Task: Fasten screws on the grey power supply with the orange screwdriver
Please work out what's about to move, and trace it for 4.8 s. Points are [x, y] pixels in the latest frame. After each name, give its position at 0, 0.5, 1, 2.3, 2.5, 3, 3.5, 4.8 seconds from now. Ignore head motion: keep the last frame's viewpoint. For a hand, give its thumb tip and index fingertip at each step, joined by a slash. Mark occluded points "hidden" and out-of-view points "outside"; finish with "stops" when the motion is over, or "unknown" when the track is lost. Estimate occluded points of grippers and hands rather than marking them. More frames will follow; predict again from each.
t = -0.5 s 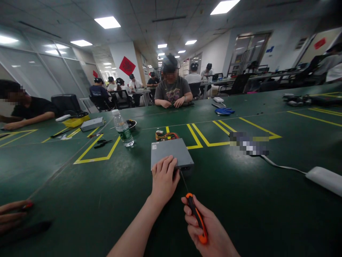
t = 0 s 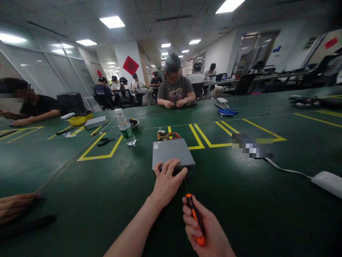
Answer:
orange and black screwdriver: [192, 206] [193, 204] [192, 204] [191, 203] [192, 203] [193, 202] [196, 201] [209, 200]
left hand: [182, 175]/[186, 170] [184, 175]/[187, 174] [178, 170]/[181, 162] stops
right hand: [190, 193]/[184, 199] [207, 229]/[193, 216] [197, 225]/[192, 232] [197, 238]/[192, 224] [200, 242]/[195, 224] [200, 220]/[193, 217] [198, 210]/[193, 212] [209, 211]/[207, 213]

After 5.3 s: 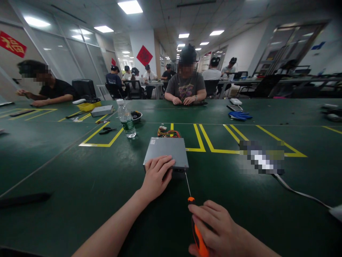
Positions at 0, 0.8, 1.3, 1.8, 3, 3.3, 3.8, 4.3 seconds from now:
orange and black screwdriver: [194, 211] [192, 213] [188, 212] [195, 212] [194, 212] [201, 207] [195, 208] [193, 208]
right hand: [195, 249]/[193, 227] outside/[186, 225] outside/[184, 232] outside/[192, 232] [194, 243]/[192, 230] [205, 222]/[199, 215] [191, 206]/[193, 209] [192, 201]/[188, 208]

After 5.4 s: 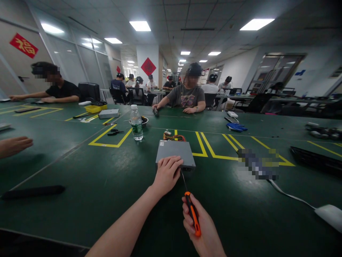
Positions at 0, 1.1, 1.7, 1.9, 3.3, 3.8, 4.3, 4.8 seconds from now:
left hand: [179, 169]/[184, 163] [179, 170]/[185, 163] [178, 168]/[183, 158] [173, 163]/[178, 155] [165, 161]/[168, 149] [180, 171]/[182, 165] stops

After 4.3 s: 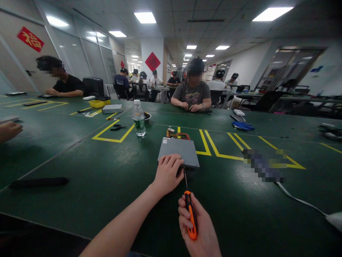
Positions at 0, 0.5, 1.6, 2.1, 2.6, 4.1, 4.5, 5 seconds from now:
orange and black screwdriver: [189, 202] [188, 203] [189, 202] [189, 203] [201, 208] [205, 206] stops
right hand: [190, 195]/[186, 195] [189, 196]/[183, 196] [190, 194]/[185, 194] [190, 196]/[185, 196] [201, 201]/[195, 201] [204, 200]/[201, 198] stops

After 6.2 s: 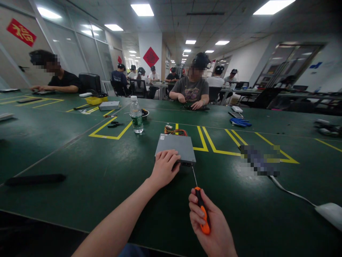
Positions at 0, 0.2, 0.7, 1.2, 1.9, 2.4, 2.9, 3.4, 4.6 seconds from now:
orange and black screwdriver: [200, 198] [199, 199] [194, 202] [188, 197] [188, 197] stops
right hand: [200, 193]/[196, 191] [197, 192]/[196, 191] [194, 195]/[190, 196] [189, 190]/[184, 192] [187, 189]/[183, 191] stops

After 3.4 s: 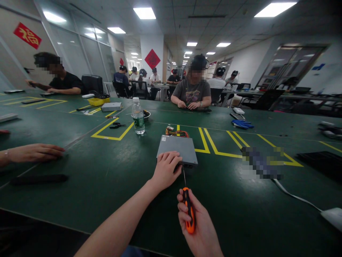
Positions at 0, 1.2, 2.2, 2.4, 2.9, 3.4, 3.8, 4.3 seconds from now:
orange and black screwdriver: [187, 198] [188, 198] [189, 198] [189, 198] [188, 198] [188, 198] [198, 203] [213, 174]
right hand: [189, 192]/[184, 191] [188, 192]/[183, 191] [189, 191]/[185, 191] [189, 191]/[185, 191] [188, 193]/[185, 192] [189, 191]/[184, 190] [197, 199]/[191, 196] [218, 180]/[220, 171]

